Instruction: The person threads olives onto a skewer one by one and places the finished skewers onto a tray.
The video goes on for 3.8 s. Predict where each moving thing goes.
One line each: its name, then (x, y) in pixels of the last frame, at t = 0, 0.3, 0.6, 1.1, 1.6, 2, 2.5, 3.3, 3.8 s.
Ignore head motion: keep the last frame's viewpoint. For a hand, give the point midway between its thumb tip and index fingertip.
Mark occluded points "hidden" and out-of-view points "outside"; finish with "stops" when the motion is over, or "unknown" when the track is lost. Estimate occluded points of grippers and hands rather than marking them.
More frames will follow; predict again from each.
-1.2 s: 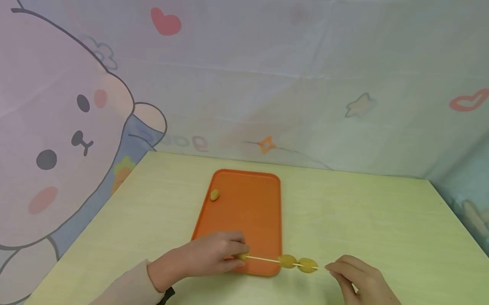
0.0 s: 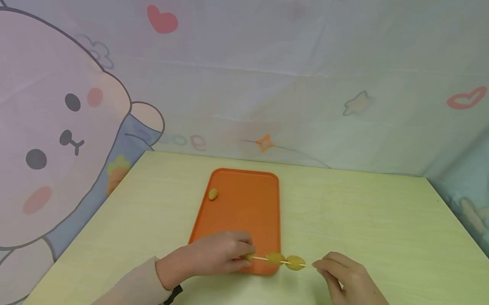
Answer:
wooden skewer with olives: (276, 259) (274, 259) (274, 259) (273, 259) (277, 253) (292, 249) (306, 250) stops
green olive: (249, 257) (251, 257) (253, 257) (255, 256) (257, 251) (273, 244) (286, 245) stops
left hand: (249, 256) (251, 256) (254, 256) (255, 255) (256, 250) (242, 223) (223, 196) (218, 188) (219, 193)
right hand: (310, 263) (308, 262) (308, 262) (308, 262) (312, 259) (328, 257) (342, 263) stops

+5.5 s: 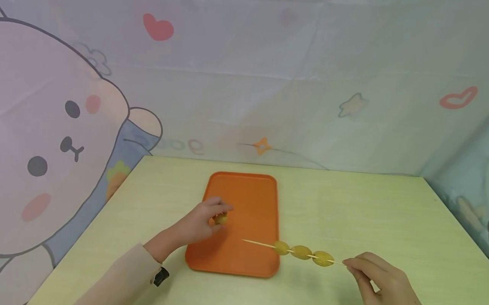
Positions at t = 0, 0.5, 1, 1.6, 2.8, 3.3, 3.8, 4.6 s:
wooden skewer with olives: (301, 252) (297, 256) (294, 258) (293, 263) (289, 263) (286, 263) (282, 261) (277, 257)
green olive: (281, 247) (277, 252) (274, 255) (274, 260) (269, 260) (267, 260) (262, 258) (258, 254)
green olive: (221, 219) (228, 243) (228, 251) (232, 257) (238, 259) (240, 258) (241, 256) (242, 253)
left hand: (228, 215) (232, 240) (234, 249) (236, 255) (242, 257) (244, 257) (245, 254) (247, 248)
right hand: (338, 261) (334, 263) (330, 265) (330, 268) (324, 269) (321, 269) (317, 268) (311, 260)

